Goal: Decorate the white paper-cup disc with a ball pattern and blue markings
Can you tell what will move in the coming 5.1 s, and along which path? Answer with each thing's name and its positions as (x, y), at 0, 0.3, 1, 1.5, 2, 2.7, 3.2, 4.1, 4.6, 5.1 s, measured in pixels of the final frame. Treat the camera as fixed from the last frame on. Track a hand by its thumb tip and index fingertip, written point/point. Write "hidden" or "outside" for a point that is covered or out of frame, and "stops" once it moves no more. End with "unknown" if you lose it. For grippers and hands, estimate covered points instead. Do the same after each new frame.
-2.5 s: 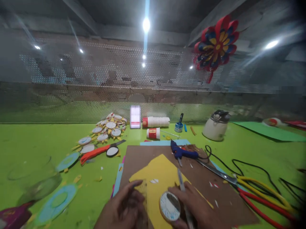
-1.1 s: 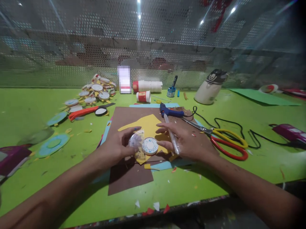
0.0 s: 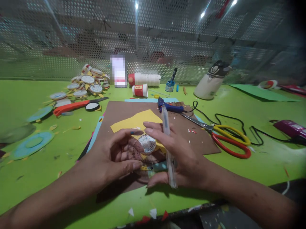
clear plastic protractor: (146, 159) (143, 163) (148, 172) (147, 169) (127, 136) (124, 135) (135, 146) (134, 149) (134, 152) (134, 153)
translucent white pen: (168, 146) (169, 154) (173, 158) (170, 153) (165, 136) (158, 140) (205, 122) (189, 144) (165, 149) (161, 151)
left hand: (146, 163)/(147, 135) (149, 171)/(153, 136) (145, 194)/(157, 143) (141, 179)/(151, 139) (130, 147)/(130, 118) (131, 145)/(126, 115) (136, 157)/(135, 128) (135, 161)/(136, 129) (135, 164)/(137, 130) (136, 163)/(137, 129)
right hand: (148, 188)/(145, 133) (149, 197)/(145, 137) (153, 191)/(152, 142) (153, 195)/(153, 138) (151, 156)/(149, 127) (146, 156)/(143, 131) (188, 115)/(179, 101) (166, 134)/(159, 130) (150, 152)/(146, 137) (145, 154)/(143, 139)

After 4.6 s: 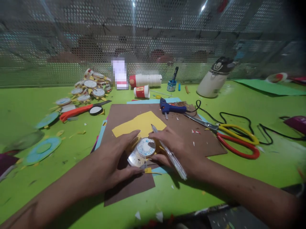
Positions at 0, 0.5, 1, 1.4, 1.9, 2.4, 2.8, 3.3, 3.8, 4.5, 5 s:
translucent white pen: (169, 152) (165, 154) (173, 154) (183, 150) (186, 135) (179, 134) (172, 133) (171, 134) (170, 134) (169, 136) (168, 139)
left hand: (140, 167)/(140, 133) (140, 167)/(140, 132) (142, 168)/(141, 132) (142, 167)/(142, 135) (142, 168)/(144, 141) (142, 167)/(145, 141) (142, 167)/(146, 140) (141, 168)/(145, 140) (141, 167)/(146, 141) (142, 167)/(146, 148) (142, 167)/(147, 148)
right hand: (154, 155)/(149, 141) (149, 157)/(147, 142) (156, 153)/(152, 138) (162, 143)/(156, 131) (161, 138)/(160, 145) (155, 138)/(158, 145) (151, 137)/(153, 144) (150, 138)/(152, 144) (150, 139)/(151, 145) (151, 141)/(149, 145) (148, 142)/(149, 148)

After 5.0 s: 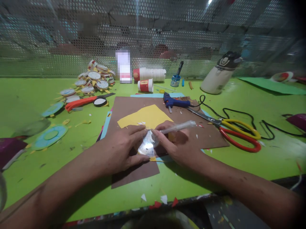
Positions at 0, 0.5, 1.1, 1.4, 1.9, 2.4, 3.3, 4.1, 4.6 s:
clear plastic protractor: (147, 146) (147, 146) (147, 146) (146, 146) (142, 140) (146, 144) (138, 135) (147, 144) (148, 145)
translucent white pen: (174, 128) (177, 130) (179, 131) (190, 126) (187, 124) (189, 122) (175, 135) (181, 125) (179, 131)
left hand: (147, 156)/(152, 138) (147, 156)/(153, 136) (147, 155)/(151, 134) (146, 156)/(151, 133) (146, 151)/(146, 127) (146, 156)/(148, 129) (143, 148)/(141, 123) (148, 155)/(150, 129) (147, 155)/(150, 130)
right hand: (154, 131)/(155, 138) (155, 133)/(156, 142) (157, 135)/(157, 145) (163, 129)/(162, 139) (166, 122)/(163, 124) (166, 122)/(164, 130) (161, 136)/(155, 124) (166, 121)/(161, 118) (163, 128)/(158, 125)

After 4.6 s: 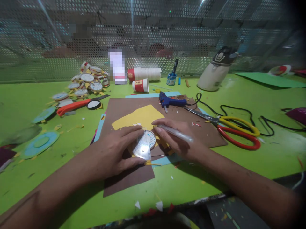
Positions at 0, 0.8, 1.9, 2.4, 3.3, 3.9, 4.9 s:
translucent white pen: (174, 132) (174, 134) (181, 123) (176, 126) (175, 126) (175, 127) (175, 129)
left hand: (142, 159)/(145, 132) (143, 159)/(145, 132) (142, 159)/(145, 132) (143, 159)/(146, 133) (144, 158)/(147, 135) stops
right hand: (157, 130)/(152, 127) (157, 131)/(152, 128) (158, 124)/(159, 133) (154, 128)/(156, 136) (153, 130)/(155, 138) stops

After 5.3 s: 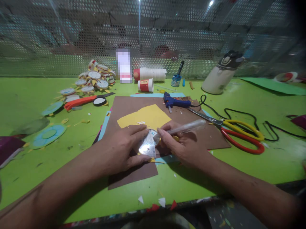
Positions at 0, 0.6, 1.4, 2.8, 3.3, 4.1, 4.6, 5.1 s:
translucent white pen: (181, 128) (182, 129) (189, 125) (167, 136) (169, 135) (186, 121) (177, 126) (176, 127)
left hand: (149, 155)/(151, 134) (149, 156)/(151, 134) (146, 153)/(147, 127) (144, 154)/(148, 138) stops
right hand: (158, 131)/(161, 139) (159, 132)/(161, 141) (164, 124)/(163, 128) (154, 146)/(149, 128) (154, 146)/(151, 129) (165, 120)/(161, 124) (158, 128)/(158, 133) (157, 129)/(157, 134)

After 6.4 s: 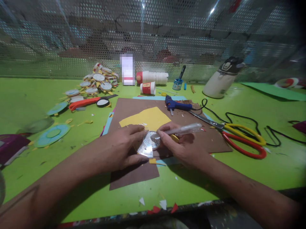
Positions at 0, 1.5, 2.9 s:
clear plastic protractor: (145, 147) (145, 147) (132, 130)
translucent white pen: (178, 131) (180, 133) (164, 134)
left hand: (147, 155)/(151, 139) (147, 155)/(149, 141) (139, 139)/(137, 116)
right hand: (159, 133)/(159, 139) (159, 136)/(159, 143) (156, 146)/(149, 129)

